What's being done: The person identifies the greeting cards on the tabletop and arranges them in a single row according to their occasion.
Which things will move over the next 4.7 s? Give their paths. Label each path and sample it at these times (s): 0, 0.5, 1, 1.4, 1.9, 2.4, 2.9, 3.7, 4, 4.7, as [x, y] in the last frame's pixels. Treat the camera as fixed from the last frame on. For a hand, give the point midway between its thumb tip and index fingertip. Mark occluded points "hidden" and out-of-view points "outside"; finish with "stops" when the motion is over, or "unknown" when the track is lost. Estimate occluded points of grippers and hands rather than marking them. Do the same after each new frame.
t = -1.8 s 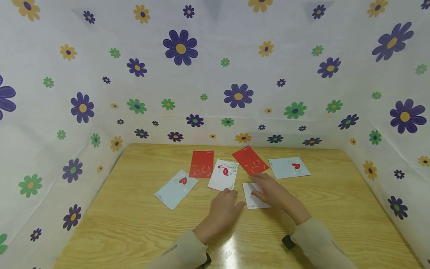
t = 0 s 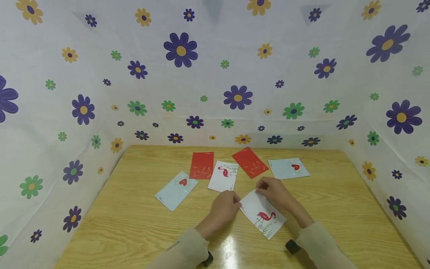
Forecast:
white flamingo greeting card: [263, 214] [247, 217] [230, 222] [214, 229] [192, 237] [176, 241] [172, 242] stops
left hand: [240, 202] [233, 195] [219, 197] [205, 201] [186, 206] [172, 211] [168, 213] stops
right hand: [256, 188] [254, 191] [242, 197] [227, 203] [210, 211] [195, 215] [191, 217] stops

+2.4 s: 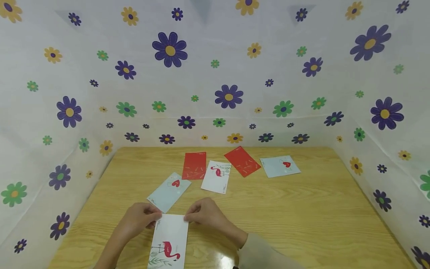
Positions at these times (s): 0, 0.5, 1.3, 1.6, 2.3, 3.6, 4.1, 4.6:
left hand: [164, 213] [160, 215] [159, 217] [159, 217] [159, 216] [191, 188] [203, 189] [203, 191]
right hand: [188, 216] [184, 218] [183, 217] [182, 217] [182, 216] [222, 186] [229, 180] [224, 185]

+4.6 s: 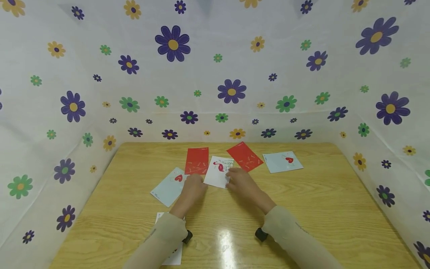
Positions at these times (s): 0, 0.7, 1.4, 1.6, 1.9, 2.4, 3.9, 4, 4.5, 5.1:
white flamingo greeting card: [219, 172] [224, 177] [225, 182] [226, 183] [227, 184] [228, 184] [230, 195] [229, 195] [223, 195] [214, 207]
left hand: [205, 186] [208, 183] [207, 181] [209, 179] [210, 181] [215, 186] [212, 186] [212, 183] [208, 176] [201, 184]
right hand: [226, 180] [227, 187] [224, 182] [223, 181] [223, 182] [221, 180] [227, 174] [227, 173] [227, 172] [223, 182]

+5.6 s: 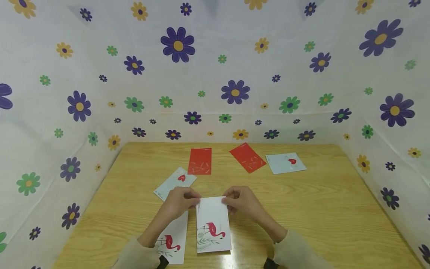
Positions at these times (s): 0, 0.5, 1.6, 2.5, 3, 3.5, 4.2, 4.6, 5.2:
white flamingo greeting card: [213, 224] [210, 234] [206, 234] stops
left hand: [202, 198] [200, 206] [198, 209] [198, 209] [198, 209] [192, 201] [166, 202] [168, 203] [163, 198]
right hand: [223, 199] [220, 208] [218, 210] [218, 209] [218, 209] [217, 207] [190, 190] [170, 187] [167, 187]

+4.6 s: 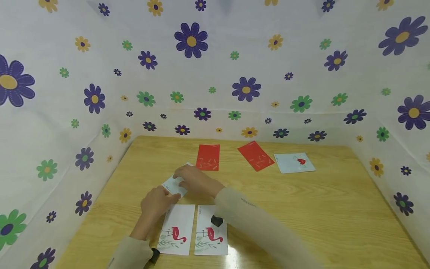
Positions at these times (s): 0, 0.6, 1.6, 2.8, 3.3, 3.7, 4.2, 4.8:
light blue greeting card with winged heart: [181, 182] [180, 180] [176, 184] [179, 185] [181, 187] [183, 186] [192, 172] [219, 183]
left hand: [176, 197] [171, 192] [164, 193] [164, 191] [163, 189] [165, 184] [175, 170] [201, 167]
right hand: [178, 182] [175, 182] [170, 182] [165, 183] [166, 176] [167, 169] [184, 157] [222, 161]

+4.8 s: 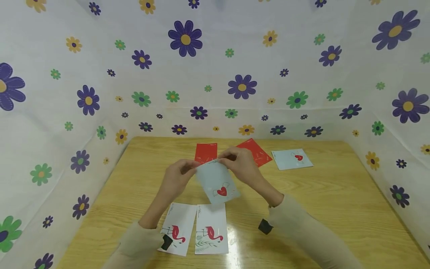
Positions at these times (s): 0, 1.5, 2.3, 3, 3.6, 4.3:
light blue greeting card with winged heart: [217, 182] [246, 202] [250, 219] [249, 226] stops
left hand: [199, 167] [233, 177] [238, 192] [238, 199] stops
right hand: [219, 160] [257, 175] [260, 193] [259, 200] [258, 202] [258, 204]

